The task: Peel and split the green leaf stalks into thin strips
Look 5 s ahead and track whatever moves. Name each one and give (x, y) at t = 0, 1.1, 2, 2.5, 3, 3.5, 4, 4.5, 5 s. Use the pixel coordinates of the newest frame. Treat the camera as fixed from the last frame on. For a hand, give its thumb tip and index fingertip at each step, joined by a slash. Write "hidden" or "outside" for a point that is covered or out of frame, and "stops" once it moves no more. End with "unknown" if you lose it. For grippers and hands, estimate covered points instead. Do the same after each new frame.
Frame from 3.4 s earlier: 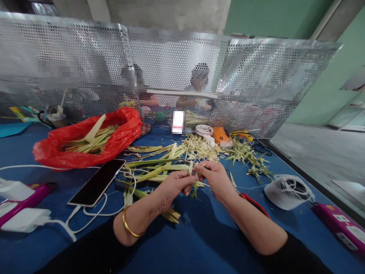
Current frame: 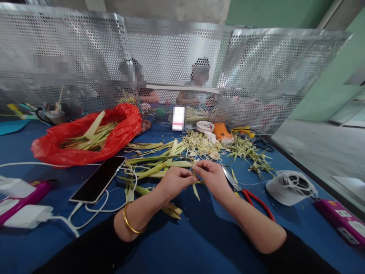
knotted thin leaf strip: (194, 181) (188, 171) (191, 167) (195, 173) (196, 179) (193, 171) (188, 165) (189, 168) (184, 167)
left hand: (199, 177)/(196, 185) (189, 166)/(186, 159) (195, 165)/(194, 171) (200, 174)/(197, 182) (202, 177)/(195, 188) (198, 169)/(196, 178) (191, 162)/(191, 165) (188, 165)/(192, 162) (191, 163)/(193, 166)
right hand: (195, 165)/(196, 170) (186, 176)/(194, 185) (197, 160)/(198, 165) (195, 164)/(195, 166) (196, 164)/(198, 170) (197, 162)/(200, 167) (189, 170)/(189, 175) (192, 162)/(194, 177) (188, 172)/(191, 185)

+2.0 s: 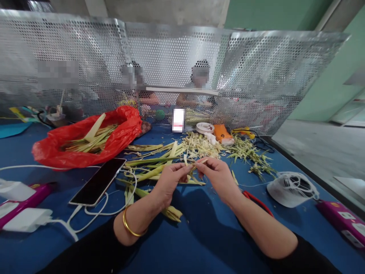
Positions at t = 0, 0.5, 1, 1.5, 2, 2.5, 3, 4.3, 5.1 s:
knotted thin leaf strip: (191, 169) (195, 175) (197, 181) (193, 172) (188, 167) (189, 170) (184, 169) (193, 165) (194, 176)
left hand: (196, 167)/(194, 173) (201, 176)/(197, 184) (202, 179)/(195, 190) (198, 171)/(196, 179) (191, 164)/(191, 167) (188, 166)/(192, 164) (191, 164)/(193, 168) (189, 160)/(188, 166) (189, 168)/(187, 166)
right hand: (197, 162)/(198, 166) (195, 165)/(196, 168) (196, 166)/(198, 172) (197, 164)/(200, 168) (189, 172)/(189, 177) (192, 164)/(194, 179) (189, 174)/(191, 187) (207, 155)/(205, 155) (200, 173)/(198, 177)

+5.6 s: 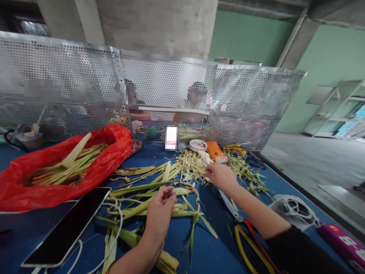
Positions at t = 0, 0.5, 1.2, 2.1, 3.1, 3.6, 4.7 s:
green leaf stalk: (180, 191) (180, 191) (180, 191) (186, 177) (191, 191) (185, 180) (177, 179)
wide pale husk leaf: hidden hidden hidden hidden (90, 243) (171, 172) (175, 192)
left hand: (178, 193)/(174, 189) (167, 187)/(165, 182) (152, 189)/(156, 178) (116, 190)/(121, 185) (77, 227)/outside (173, 182)/(173, 188) (172, 185)/(170, 190)
right hand: (207, 173)/(208, 175) (216, 163)/(216, 165) (233, 176)/(232, 176) (200, 176)/(203, 179) (205, 196)/(205, 195) (194, 179)/(193, 176) (183, 202)/(186, 203)

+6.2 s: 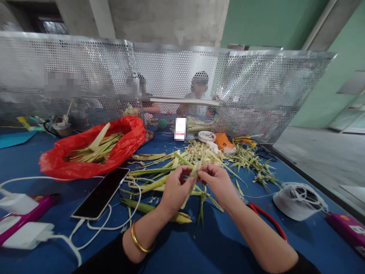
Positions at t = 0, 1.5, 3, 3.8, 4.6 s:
wide pale husk leaf: (192, 183) (203, 169) (194, 175) (196, 174) (185, 170)
left hand: (197, 179)/(195, 171) (186, 166)/(190, 180) (195, 177)/(192, 184) (194, 177)/(193, 186) (186, 169)/(183, 178)
right hand: (198, 173)/(200, 177) (206, 164)/(206, 165) (201, 176)/(197, 174) (196, 173)/(199, 176) (262, 223)/(254, 211)

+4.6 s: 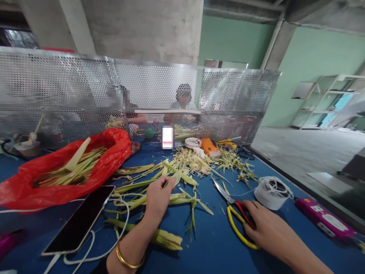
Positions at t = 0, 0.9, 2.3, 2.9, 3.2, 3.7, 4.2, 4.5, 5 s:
wide pale husk leaf: (174, 180) (165, 173) (174, 190) (187, 186) (190, 191) (170, 179) (182, 172) (185, 165) (184, 168)
scissors with red and yellow handles: (232, 202) (199, 187) (190, 180) (206, 173) (204, 178) (203, 186) (207, 181) (208, 176) (206, 178)
left hand: (175, 179)/(173, 188) (165, 175)/(166, 182) (170, 176)/(167, 172) (177, 182)/(171, 170) (191, 194)/(191, 189) (174, 174)/(173, 178) (189, 170)/(186, 173) (193, 165)/(187, 169) (191, 169)/(186, 172)
right hand: (248, 220)/(241, 210) (199, 198)/(195, 183) (185, 200)/(191, 177) (199, 183)/(204, 172) (198, 187)/(198, 174) (199, 194)/(198, 180) (200, 189)/(199, 185) (200, 184)/(203, 185) (198, 185)/(201, 186)

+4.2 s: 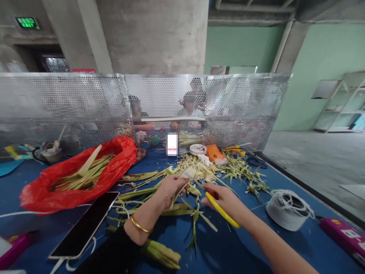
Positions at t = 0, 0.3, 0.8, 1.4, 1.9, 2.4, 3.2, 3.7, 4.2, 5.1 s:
wide pale husk leaf: (184, 180) (187, 173) (187, 176) (171, 198) (174, 210) (182, 213) (185, 203) (195, 190) (189, 195) (187, 202)
scissors with red and yellow handles: (206, 193) (209, 186) (206, 188) (213, 191) (203, 202) stops
left hand: (191, 178)/(189, 182) (195, 173)/(190, 177) (194, 177)/(189, 181) (183, 187)/(181, 191) (187, 203)/(184, 206) (193, 207)/(191, 218) (188, 202)/(182, 213) (168, 184)/(171, 190) (180, 194)/(182, 199) (184, 203)/(189, 202)
right hand: (202, 200)/(202, 195) (203, 195)/(206, 195) (200, 195)/(205, 197) (217, 195)/(218, 192) (198, 203)/(192, 193) (197, 209)/(194, 212) (195, 208)/(191, 206) (207, 192)/(205, 191) (199, 202)/(197, 194) (194, 209)/(188, 204)

